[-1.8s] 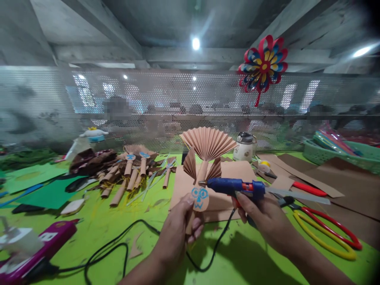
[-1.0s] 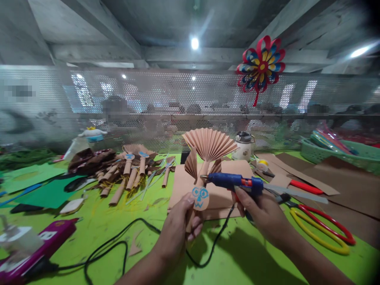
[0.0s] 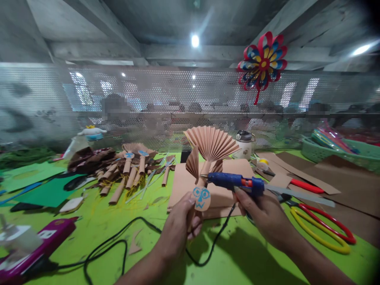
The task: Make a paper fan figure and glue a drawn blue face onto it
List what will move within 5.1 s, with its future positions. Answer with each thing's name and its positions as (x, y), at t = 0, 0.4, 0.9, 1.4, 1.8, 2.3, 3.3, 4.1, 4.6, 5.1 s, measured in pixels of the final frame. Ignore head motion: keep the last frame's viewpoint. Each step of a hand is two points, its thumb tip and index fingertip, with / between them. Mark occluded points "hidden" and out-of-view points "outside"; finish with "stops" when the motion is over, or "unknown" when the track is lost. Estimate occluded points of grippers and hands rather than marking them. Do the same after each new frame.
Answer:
brown pleated paper fan figure: (207, 163) (205, 162) (205, 162) (203, 162) (205, 163) (206, 163) (161, 153) (183, 155) (195, 158) (199, 160)
round paper cutout with blue face: (201, 199) (199, 196) (199, 197) (196, 195) (198, 196) (198, 197) (164, 173) (183, 183) (194, 191) (202, 184)
blue hot glue gun: (239, 184) (237, 187) (237, 187) (236, 187) (238, 187) (238, 186) (208, 167) (200, 180) (200, 180) hidden
left hand: (196, 197)/(199, 206) (193, 196)/(199, 204) (193, 197)/(198, 205) (191, 195)/(193, 204) (192, 197)/(193, 207) (192, 197)/(194, 206) (165, 180)/(166, 183) (181, 186)/(183, 196) (191, 192)/(197, 200) (196, 201)/(198, 200)
right hand: (237, 192)/(242, 210) (235, 195)/(243, 215) (235, 194)/(241, 213) (236, 194)/(241, 213) (235, 194)/(241, 213) (236, 191)/(241, 209) (206, 169)/(208, 164) (208, 172)/(206, 177) (199, 193)/(200, 196) (210, 187)/(212, 194)

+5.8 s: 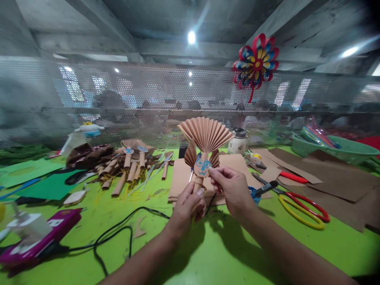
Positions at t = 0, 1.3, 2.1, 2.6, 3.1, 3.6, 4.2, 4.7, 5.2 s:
right hand: (210, 169)/(211, 176) (210, 170)/(212, 178) (214, 169)/(216, 178) (205, 184)/(200, 169) (203, 188)/(200, 170) (203, 187)/(202, 172) (224, 169)/(216, 162) (223, 172)/(220, 164) (219, 177)/(219, 174)

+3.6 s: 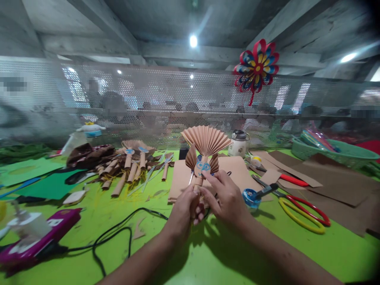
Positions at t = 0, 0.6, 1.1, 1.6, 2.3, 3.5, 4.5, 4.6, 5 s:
brown pleated paper fan figure: (205, 158) (208, 159) (210, 159) (207, 159) (204, 158) (198, 161) (185, 155) (183, 152) (186, 157)
round paper cutout with blue face: (203, 169) (205, 171) (207, 171) (203, 169) (201, 168) (196, 169) (182, 159) (180, 157) (183, 162)
blue hot glue gun: hidden hidden hidden hidden (210, 174) (210, 174) (202, 162) (211, 159) (231, 175)
left hand: (200, 191)/(201, 197) (204, 187)/(202, 197) (204, 187)/(204, 198) (201, 185)/(201, 195) (201, 185)/(201, 193) (199, 185)/(204, 190) (185, 176)/(187, 182) (184, 175)/(185, 181) (183, 177)/(189, 182)
right hand: (203, 188)/(202, 173) (224, 170)/(217, 163) (223, 173)/(220, 166) (219, 178)/(220, 176) (214, 187)/(207, 185) (224, 169)/(220, 173) (202, 166)/(204, 163) (207, 165)/(209, 165) (235, 182)/(224, 189)

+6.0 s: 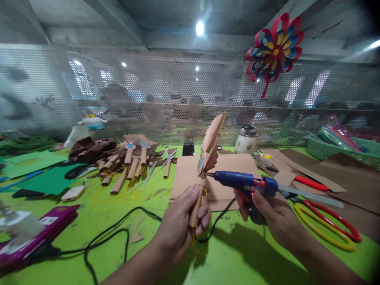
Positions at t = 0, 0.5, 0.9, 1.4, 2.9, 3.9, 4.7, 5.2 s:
brown pleated paper fan figure: (206, 158) (207, 158) (207, 158) (209, 160) (208, 162) (197, 155) (192, 152) (215, 160)
round paper cutout with blue face: (201, 165) (201, 166) (201, 165) (203, 168) (202, 168) (193, 162) (189, 157) (210, 171)
blue hot glue gun: (249, 185) (250, 186) (253, 187) (250, 188) (254, 191) hidden (212, 222) (221, 223)
left hand: (200, 188)/(203, 200) (200, 186)/(207, 196) (201, 187)/(203, 199) (202, 189)/(206, 199) (200, 188)/(206, 201) (194, 182)/(199, 189) (195, 180)/(193, 188) (211, 194)/(207, 204)
right hand: (251, 194)/(241, 206) (250, 196)/(244, 214) (252, 197)/(244, 211) stops

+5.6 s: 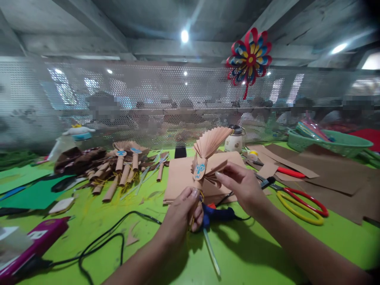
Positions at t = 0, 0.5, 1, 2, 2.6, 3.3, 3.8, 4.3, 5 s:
left hand: (200, 190)/(199, 201) (197, 190)/(197, 201) (198, 190)/(198, 201) (198, 189)/(198, 198) (199, 190)/(200, 200) (201, 192)/(201, 199) (200, 192)/(199, 202) (196, 190)/(200, 199) (197, 187)/(198, 191)
right hand: (217, 176)/(212, 174) (211, 198)/(205, 184) (211, 201)/(204, 182) (215, 189)/(211, 176) (212, 195)/(205, 185) (214, 195)/(205, 186) (215, 194)/(205, 186) (219, 191)/(210, 180) (221, 179)/(220, 176)

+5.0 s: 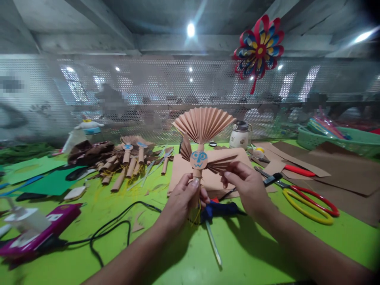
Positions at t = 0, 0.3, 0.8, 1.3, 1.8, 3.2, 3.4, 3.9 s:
brown pleated paper fan figure: (201, 150) (193, 144) (190, 143) (197, 152) (193, 132) (175, 142) (178, 142) (195, 147)
round paper cutout with blue face: (199, 159) (194, 153) (190, 154) (195, 162) (194, 142) (178, 151) (181, 152) (192, 158)
blue hot glue gun: (213, 209) (213, 209) (213, 209) (213, 209) (220, 201) (218, 188) (220, 163) (221, 178)
left hand: (200, 180)/(202, 184) (199, 176)/(199, 175) (195, 174)/(191, 174) (198, 180)/(199, 182) (200, 160)/(200, 164) (183, 165)/(184, 173) (185, 166)/(186, 173) (192, 175)/(191, 183)
right hand: (225, 173)/(224, 170) (217, 181)/(213, 178) (210, 186)/(205, 187) (213, 182)/(205, 181) (211, 187)/(201, 185) (229, 197)/(217, 191) (224, 176)/(221, 182) (221, 188)/(220, 189)

